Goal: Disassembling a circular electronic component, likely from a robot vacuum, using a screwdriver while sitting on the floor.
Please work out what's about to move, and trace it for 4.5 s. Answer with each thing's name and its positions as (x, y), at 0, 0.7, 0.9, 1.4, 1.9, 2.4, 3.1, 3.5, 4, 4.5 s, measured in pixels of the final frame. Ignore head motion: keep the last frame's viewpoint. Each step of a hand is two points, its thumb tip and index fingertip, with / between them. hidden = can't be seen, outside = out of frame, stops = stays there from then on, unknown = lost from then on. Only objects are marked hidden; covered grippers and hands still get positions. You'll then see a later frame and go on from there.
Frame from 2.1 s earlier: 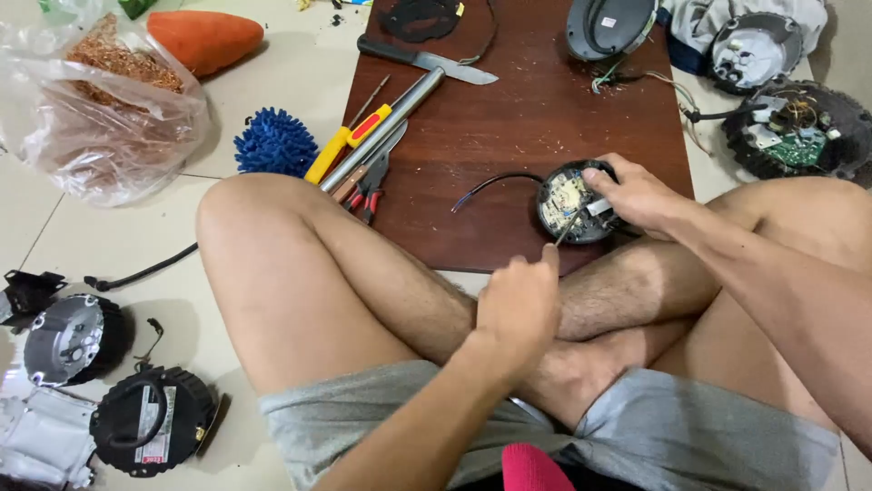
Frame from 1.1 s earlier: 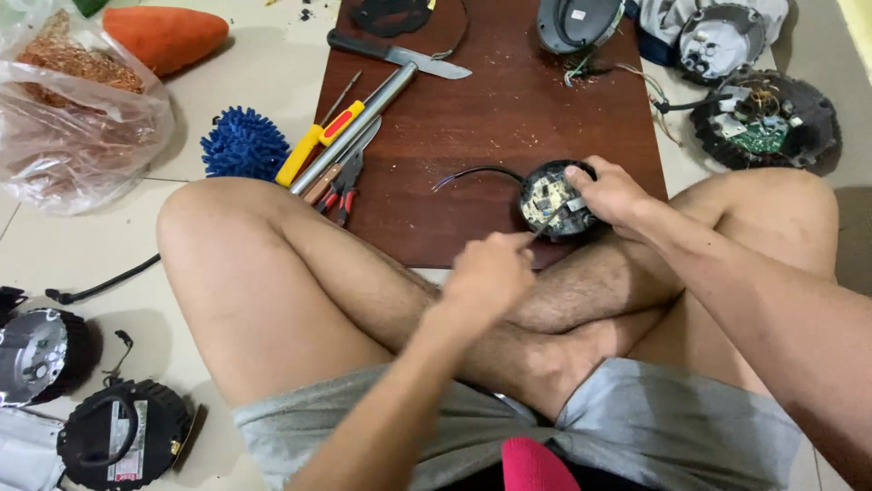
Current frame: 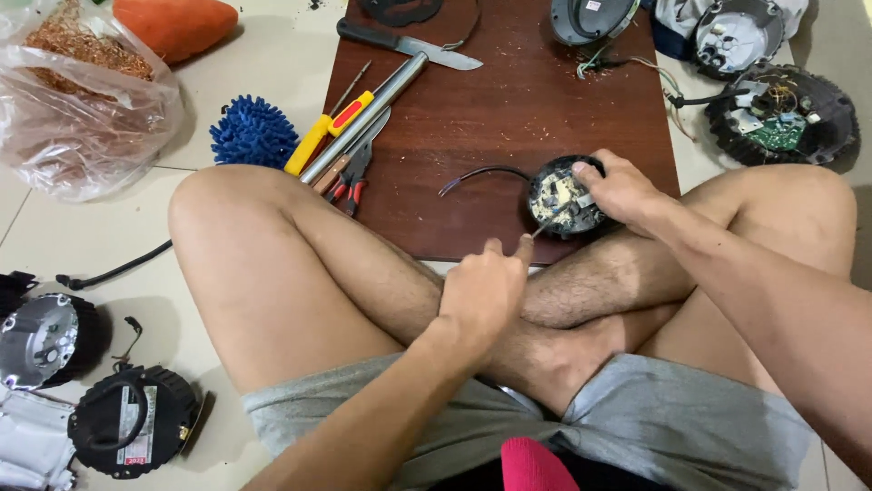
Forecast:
thin screwdriver: (531, 239) (535, 238) (540, 244) (549, 238) (539, 229) (542, 234) (537, 228) (533, 228) (517, 213) (529, 203)
left hand: (506, 274)/(526, 241) (517, 265)/(528, 233) (519, 285)/(530, 248) (536, 279)/(538, 247) (525, 265)/(527, 232) (524, 266)/(529, 236) (519, 267)/(530, 236) (524, 266)/(529, 232) (510, 238)/(514, 222) (506, 227)/(517, 215)

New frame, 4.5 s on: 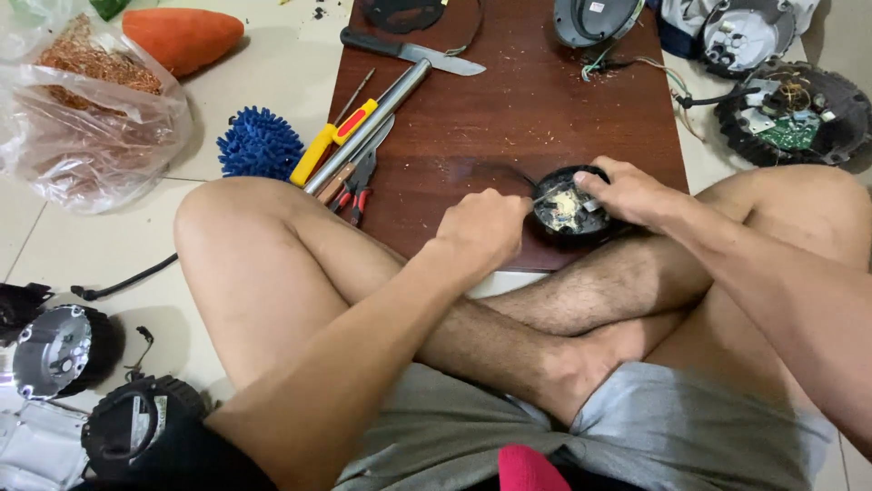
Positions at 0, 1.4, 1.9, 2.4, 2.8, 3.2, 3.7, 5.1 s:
round black housing with circuit board and cable: (574, 206) (575, 198) (578, 189) (582, 198) (581, 198) (590, 187) (585, 197) (587, 199)
thin screwdriver: (531, 205) (534, 232) (508, 214) (505, 237) (503, 234) (506, 233) (527, 246) (535, 242)
left hand: (508, 229)/(520, 217) (528, 251)/(528, 252) (495, 235)/(500, 223) (491, 251)/(500, 248) (483, 250)/(495, 244) (487, 250)/(499, 241) (504, 262)/(517, 255) (522, 255)/(529, 252)
right hand: (577, 178)/(586, 185) (588, 168)/(601, 169) (574, 162)/(585, 154) (567, 174)/(553, 157) (568, 192)/(585, 151) (599, 199)/(607, 149) (598, 200)/(575, 157) (605, 202)/(581, 160)

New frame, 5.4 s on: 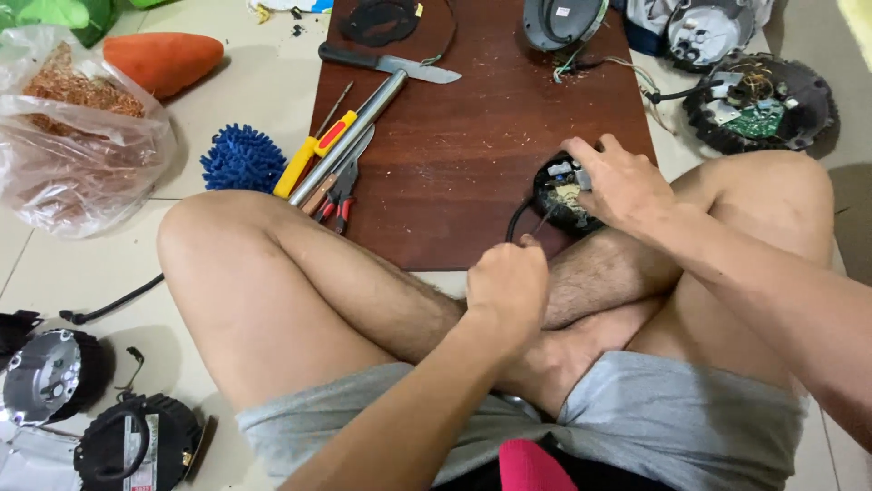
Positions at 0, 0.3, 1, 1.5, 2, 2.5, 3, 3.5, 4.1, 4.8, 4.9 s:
round black housing with circuit board and cable: (572, 194) (571, 190) (570, 193) (568, 195) (559, 186) (558, 186) (557, 184) (558, 188) (559, 192) (571, 189) (572, 188)
thin screwdriver: (534, 232) (518, 232) (529, 227) (519, 220) (516, 239) (534, 243) (535, 241) (552, 241) (531, 242) (564, 225) (565, 230)
left hand: (518, 267)/(520, 250) (497, 259)/(502, 256) (511, 254)/(513, 259) (507, 248)/(507, 243) (503, 266)/(508, 255) (525, 257)/(534, 250) (520, 252)/(532, 244) (545, 268)/(546, 264) (504, 265)/(502, 271) (566, 270)/(563, 272) (560, 276)/(562, 275)
right hand: (590, 194)/(571, 154) (588, 195)/(571, 148) (583, 195)/(576, 154) (579, 200)/(577, 160) (570, 193)/(579, 148) (570, 156)/(589, 153) (569, 155)/(580, 155) (565, 160)/(591, 156) (542, 178)/(555, 162) (560, 165)/(582, 151) (562, 163)/(588, 150)

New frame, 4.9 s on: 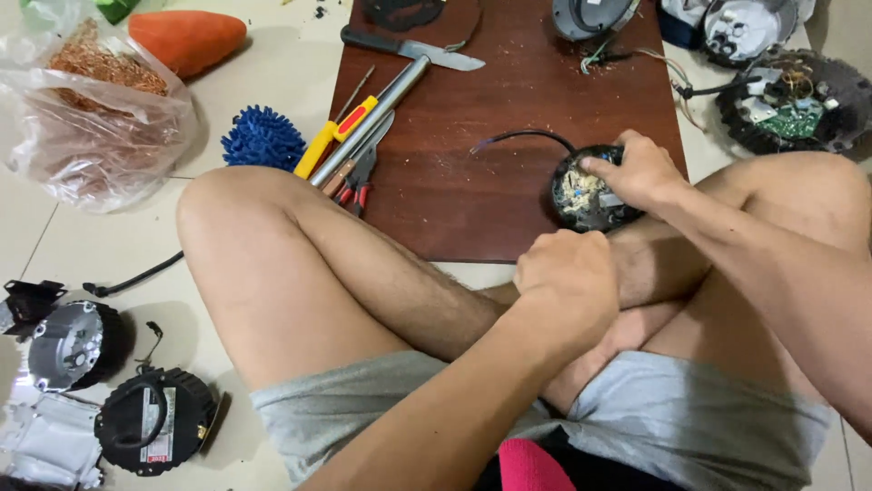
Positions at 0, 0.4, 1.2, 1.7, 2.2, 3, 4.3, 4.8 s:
round black housing with circuit board and cable: (595, 188) (598, 181) (614, 173) (610, 174) (593, 177) (602, 176) stops
thin screwdriver: (589, 230) (585, 247) (597, 251) (582, 239) (560, 224) (581, 234) (581, 241) (601, 236)
left hand: (581, 277)/(583, 276) (581, 274)/(592, 270) (596, 277)/(604, 273) (585, 265)/(586, 249) (534, 232)/(529, 228) (571, 282)/(570, 267) (588, 313)/(560, 255) (616, 254)/(603, 245)
right hand: (586, 162)/(614, 149) (595, 154)/(623, 141) (610, 145)/(641, 138) (617, 153)/(648, 159) (587, 153)/(609, 141) (609, 151)/(635, 162) (603, 154)/(644, 148) (615, 155)/(645, 162)

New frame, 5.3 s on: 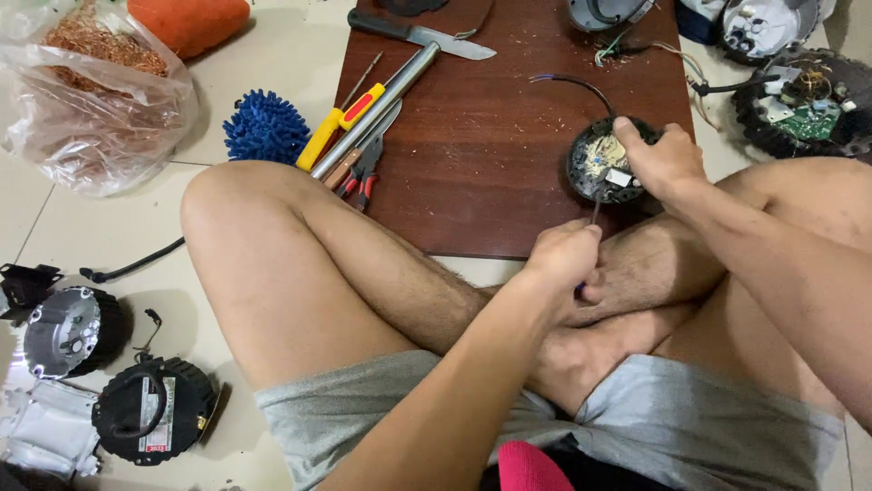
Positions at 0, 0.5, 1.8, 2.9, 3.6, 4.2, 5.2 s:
round black housing with circuit board and cable: (612, 161) (617, 182) (609, 181) (606, 185) (604, 186) (605, 186) (602, 177)
thin screwdriver: (594, 221) (562, 245) (561, 232) (559, 233) (551, 238) (575, 234) (538, 238)
left hand: (591, 227)/(597, 228) (547, 263)/(563, 251) (556, 246)/(566, 234) (556, 262)/(556, 239) (549, 264)/(549, 245) (570, 252)/(577, 249) (539, 249)/(543, 235)
right hand: (612, 128)/(654, 141) (588, 139)/(611, 145) (593, 129)/(619, 143) (597, 134)/(618, 147) (592, 133)/(613, 151) (601, 134)/(623, 148) (624, 177)/(635, 122)

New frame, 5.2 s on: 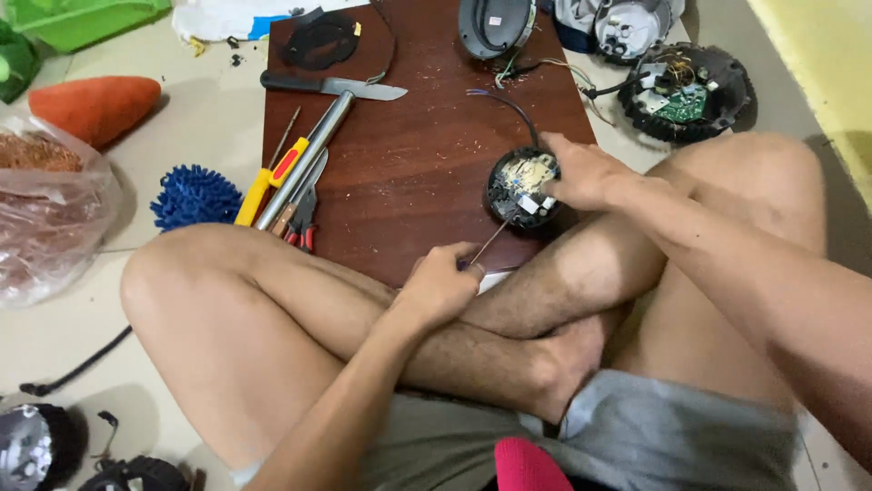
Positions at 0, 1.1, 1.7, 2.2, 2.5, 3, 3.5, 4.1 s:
thin screwdriver: (476, 258) (474, 257) (467, 248) (482, 248) (499, 248) (517, 258) (519, 270) (487, 241)
left hand: (476, 269)/(480, 253) (470, 284)/(471, 263) (458, 277)/(462, 263) (468, 265)/(477, 258) (481, 266)/(479, 265) (517, 302)/(512, 278) (522, 302)/(518, 277) (477, 255)/(481, 253)
right hand: (543, 188)/(545, 137) (541, 202)/(559, 161) (547, 194)/(561, 147) (543, 188)/(549, 156) (526, 179)/(542, 170) (525, 175)/(545, 172) (543, 172)/(558, 170) (532, 173)/(553, 172)

